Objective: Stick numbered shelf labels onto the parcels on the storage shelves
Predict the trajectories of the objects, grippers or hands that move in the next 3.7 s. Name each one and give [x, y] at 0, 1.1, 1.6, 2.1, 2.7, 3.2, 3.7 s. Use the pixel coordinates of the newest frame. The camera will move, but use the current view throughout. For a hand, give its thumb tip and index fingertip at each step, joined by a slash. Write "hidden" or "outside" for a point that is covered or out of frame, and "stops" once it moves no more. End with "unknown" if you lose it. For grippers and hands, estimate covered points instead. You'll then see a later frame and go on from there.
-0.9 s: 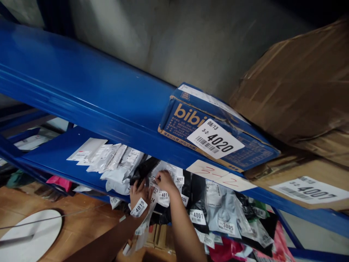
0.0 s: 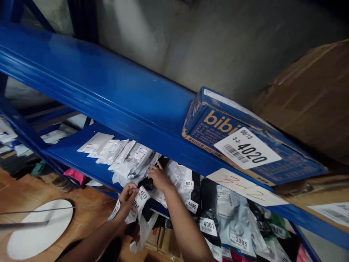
strip of numbered labels: hidden [139, 214] [136, 198] [129, 198] [115, 191] [112, 190] [112, 178]
label 4014: hidden [147, 201] [145, 183] [143, 185] hidden hidden hidden
label 4015: hidden [141, 210] hidden hidden [125, 176] [127, 170] hidden
right hand: [155, 180]/[148, 181] [153, 186]/[150, 183] [143, 183]/[141, 181] [142, 186]/[141, 181] [128, 173]/[129, 174] [131, 171]/[128, 172] [124, 160]/[122, 160]

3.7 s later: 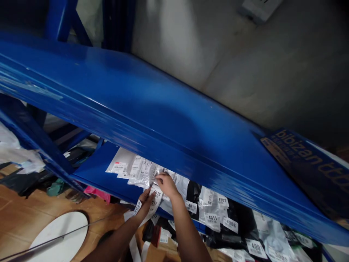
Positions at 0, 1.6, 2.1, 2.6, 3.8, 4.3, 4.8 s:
strip of numbered labels: [153, 202] [151, 209] [141, 198] [141, 198] [126, 193] [124, 192] [111, 201]
label 4017: hidden [156, 193] [145, 177] [147, 181] hidden hidden [146, 175]
label 4018: hidden [153, 207] [143, 188] [142, 192] [128, 181] [128, 179] [127, 176]
label 4019: hidden hidden [141, 199] [139, 202] [127, 192] [125, 190] [117, 190]
left hand: [157, 190]/[157, 190] [151, 193]/[153, 195] [144, 180]/[145, 185] [144, 180]/[144, 187] [126, 180]/[130, 183] [125, 177]/[126, 184] [122, 189]/[118, 193]
right hand: [156, 178]/[154, 179] [156, 173]/[157, 171] [145, 179]/[146, 179] [148, 179]/[148, 180] [131, 177]/[130, 178] [131, 175]/[130, 177] [129, 173]/[126, 175]

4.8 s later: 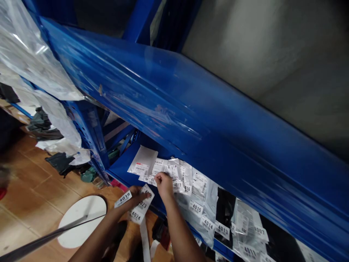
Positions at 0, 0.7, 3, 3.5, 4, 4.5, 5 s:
strip of numbered labels: [142, 205] [147, 198] [143, 186] [148, 190] [153, 195] [157, 194] [164, 202]
flat grey parcel with red logo: [142, 162] [142, 162] [152, 165] hidden hidden hidden hidden
label 4018: [155, 180] [164, 173] stops
label 4019: [147, 194] [150, 185] hidden hidden hidden hidden hidden
label 4023: [142, 205] [146, 200] [149, 172] hidden hidden hidden hidden
label 4024: [137, 216] hidden [146, 182] [153, 181] [160, 181] [164, 178] [171, 186]
label 4025: hidden hidden [142, 191] [149, 190] [155, 190] [159, 187] [166, 196]
label 4026: hidden hidden hidden hidden [152, 199] [156, 197] [164, 205]
left hand: [152, 194]/[147, 197] [150, 185]/[145, 191] [148, 172]/[148, 171] unknown

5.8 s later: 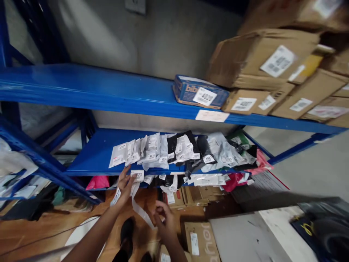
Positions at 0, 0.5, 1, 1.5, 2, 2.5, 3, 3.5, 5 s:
strip of numbered labels: [136, 183] [170, 235] [163, 242] [142, 214] [135, 199] [133, 192] [130, 188] [134, 186] [130, 184]
label 4023: [137, 175] [172, 226] [166, 228] [143, 204] [134, 194] [133, 188] [130, 182] [134, 182] hidden
label 4024: [145, 193] [172, 250] [167, 251] [140, 211] [132, 199] [130, 194] [128, 189] [132, 188] [124, 178]
left hand: [136, 174]/[137, 177] [166, 225]/[166, 219] [165, 229]/[158, 236] [142, 204]/[140, 210] [136, 194]/[135, 195] [134, 189]/[134, 188] [130, 183]/[130, 184] [134, 182]/[134, 181] [128, 177]/[128, 182]
right hand: [155, 210]/[155, 201] [176, 235]/[170, 227] [169, 233]/[165, 234] [143, 206]/[145, 211] [140, 179]/[147, 171] [139, 181]/[142, 176] [132, 180]/[134, 176] [136, 180]/[137, 177] [132, 174]/[135, 174]

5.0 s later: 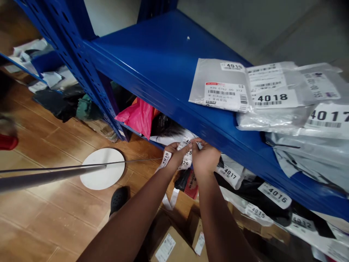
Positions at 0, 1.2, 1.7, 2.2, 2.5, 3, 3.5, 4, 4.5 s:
strip of numbered labels: [185, 155] [174, 144] [150, 135] [127, 123] [117, 122] [118, 122] [116, 122] [117, 123] [121, 126]
orange plastic parcel: [156, 113] [156, 113] [156, 113] [157, 111] [159, 115] [163, 121] stops
label 4025: [187, 153] [173, 130] [176, 132] stops
label 4026: [184, 164] [174, 139] [150, 127] [122, 112] [111, 111] [114, 113] [115, 115] [116, 115] [119, 119]
label 4027: hidden [173, 150] [152, 138] [128, 124] [118, 122] [120, 125] [118, 128] [119, 128] [120, 132]
left hand: [192, 144]/[185, 151] [174, 132]/[173, 138] [146, 128]/[150, 133] [121, 113]/[126, 116] [111, 110]/[114, 111] [111, 114]/[118, 116] [112, 115]/[119, 120] [111, 115]/[119, 123] [113, 118]/[120, 127]
right hand: [193, 140]/[195, 143] [181, 125]/[183, 132] [172, 148]/[183, 127] [170, 116]/[167, 121] [174, 125]/[169, 134] [123, 132]/[124, 123] [120, 129]/[120, 127] [122, 129]/[120, 130] [126, 131]/[129, 130]

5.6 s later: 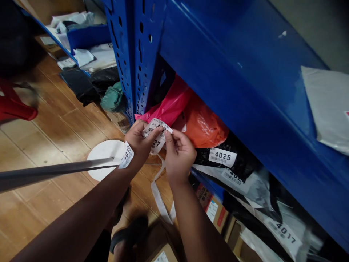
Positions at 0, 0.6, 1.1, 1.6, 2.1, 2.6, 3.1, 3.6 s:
strip of numbered labels: [155, 136] [166, 139] [188, 154] [177, 164] [189, 166] [172, 165] [150, 171] [177, 137]
pink plastic parcel: [170, 104] [170, 104] [170, 104] [170, 104] [170, 104] [170, 104] [170, 104] [186, 121]
label 4026: [160, 128] [202, 132] [210, 130] [212, 133] stops
label 4027: [156, 144] hidden hidden [177, 170] [191, 165] [173, 153] [178, 138] [175, 160]
left hand: [161, 128]/[151, 137] [165, 134]/[164, 136] [184, 156]/[192, 151] [170, 145]/[175, 152] [184, 160]/[184, 164] [177, 148]/[166, 149] [156, 157]/[150, 163] [191, 120]/[188, 121]
right hand: [168, 132]/[168, 129] [208, 132]/[208, 132] [218, 130]/[217, 136] [185, 159]/[185, 153] [190, 164]/[188, 157] [181, 151]/[174, 152] [183, 135]/[180, 135] [178, 158]/[181, 155]

